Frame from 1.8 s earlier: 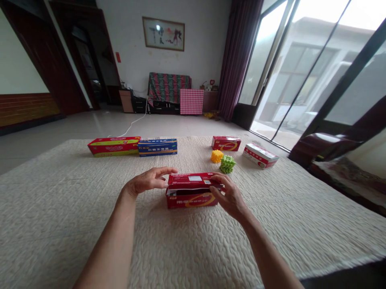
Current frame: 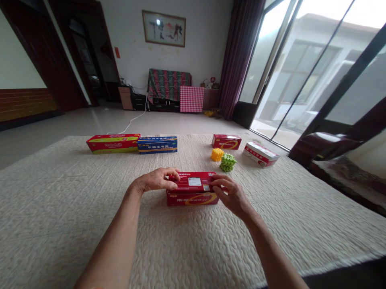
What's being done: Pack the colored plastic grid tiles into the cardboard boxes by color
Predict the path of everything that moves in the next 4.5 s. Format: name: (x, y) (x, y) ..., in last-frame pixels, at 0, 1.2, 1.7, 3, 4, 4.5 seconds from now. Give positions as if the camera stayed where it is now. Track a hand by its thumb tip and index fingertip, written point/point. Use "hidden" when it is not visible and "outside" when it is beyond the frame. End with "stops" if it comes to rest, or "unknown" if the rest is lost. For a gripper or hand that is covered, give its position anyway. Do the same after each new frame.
red cardboard box: (192, 189) (192, 187) (193, 186) (195, 151) (199, 140) (197, 140)
left hand: (176, 187)/(178, 183) (173, 184)/(175, 174) (170, 188)/(175, 174) (185, 156)/(181, 147) (194, 151)/(199, 150) (191, 154)/(195, 151)
right hand: (215, 187)/(210, 187) (219, 195)/(215, 186) (219, 195)/(219, 187) (201, 165)/(199, 159) (202, 165)/(198, 162) (213, 140)/(208, 138)

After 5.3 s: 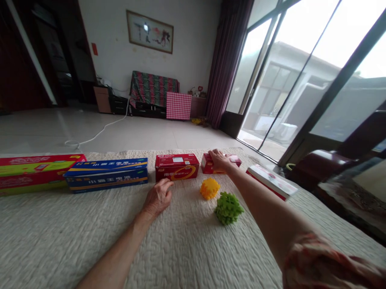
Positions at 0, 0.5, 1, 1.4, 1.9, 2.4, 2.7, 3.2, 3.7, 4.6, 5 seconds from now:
red cardboard box: (221, 164) (228, 155) (197, 198) outside outside outside outside outside outside outside outside
left hand: (168, 190)/(176, 185) (169, 190)/(175, 185) (132, 191)/(138, 184) (100, 264)/(117, 243) outside/(139, 256) outside/(148, 254) outside/(155, 256) outside/(155, 249) outside/(142, 236) (123, 240)/(135, 211) (139, 262)/(135, 238)
right hand: (213, 167)/(208, 155) (220, 159)/(216, 146) (176, 212)/(161, 177) outside/(115, 274) outside/(196, 265) outside/(199, 284) outside outside/(192, 283) (217, 261)/(211, 236) outside/(192, 270) (229, 259)/(215, 249)

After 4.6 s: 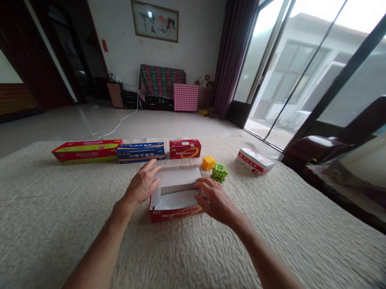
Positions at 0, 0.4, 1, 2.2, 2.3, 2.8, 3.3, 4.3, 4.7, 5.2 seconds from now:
red cardboard box: (177, 200) (180, 202) (176, 203) (176, 204) (176, 204) (174, 198) (174, 185) (175, 185) (175, 182) (173, 182)
green lattice tile: hidden hidden hidden hidden hidden hidden hidden (217, 167) (184, 169) (167, 175)
left hand: (158, 178)/(162, 168) (168, 186)/(163, 181) (150, 187)/(154, 181) (155, 188)/(163, 183) (156, 192)/(163, 190) (153, 184)/(161, 185) (157, 171)/(164, 172) (161, 169)/(165, 169) (158, 168)/(165, 170) (158, 168)/(166, 170)
right hand: (198, 196)/(193, 189) (211, 185)/(205, 182) (206, 192)/(206, 194) (207, 192)/(199, 185) (208, 191)/(199, 185) (204, 189)/(197, 183) (202, 181)/(197, 173) (223, 171)/(218, 163) (187, 177)/(183, 166) (169, 181)/(163, 173)

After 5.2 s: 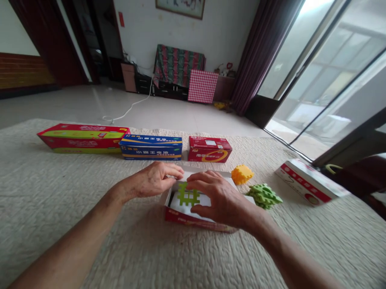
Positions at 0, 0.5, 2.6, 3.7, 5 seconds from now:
green lattice tile: (189, 194) (190, 198) (183, 202) stops
green square frame tile: hidden hidden hidden (265, 192) (273, 193)
right hand: (193, 207)/(184, 192) (203, 200)/(197, 198) (193, 204)/(201, 214) (271, 195)/(260, 185) (273, 198)/(267, 185)

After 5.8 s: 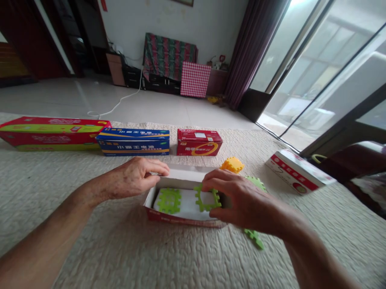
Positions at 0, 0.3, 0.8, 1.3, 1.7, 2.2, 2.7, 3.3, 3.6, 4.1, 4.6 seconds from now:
solid green square tile: hidden hidden hidden hidden (250, 186) (252, 188) (222, 187) (175, 195) (171, 200) stops
right hand: (214, 208)/(204, 195) (214, 209)/(206, 201) (213, 207)/(215, 217) (213, 206)/(214, 215) (260, 184)/(253, 177) (263, 193)/(250, 180) (228, 203)/(220, 180) (177, 210)/(166, 191) (173, 210)/(170, 188) (253, 183)/(245, 169) (256, 197)/(247, 176)

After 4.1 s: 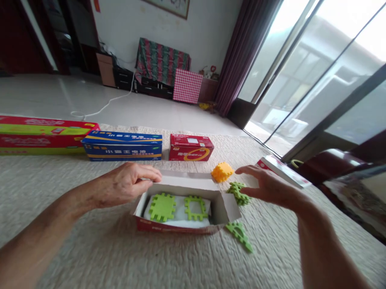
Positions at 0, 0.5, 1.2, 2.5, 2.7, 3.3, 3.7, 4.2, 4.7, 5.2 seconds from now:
green four-pane window tile: (238, 192) (240, 195) (243, 199) (254, 209) (256, 210) (200, 205) (199, 209) stops
green grid tile: hidden hidden hidden (242, 190) (242, 190) (242, 190) (242, 190) (239, 193) (236, 183) (205, 202)
right hand: (242, 188)/(235, 174) (245, 201)/(237, 181) (248, 204)/(249, 203) unknown

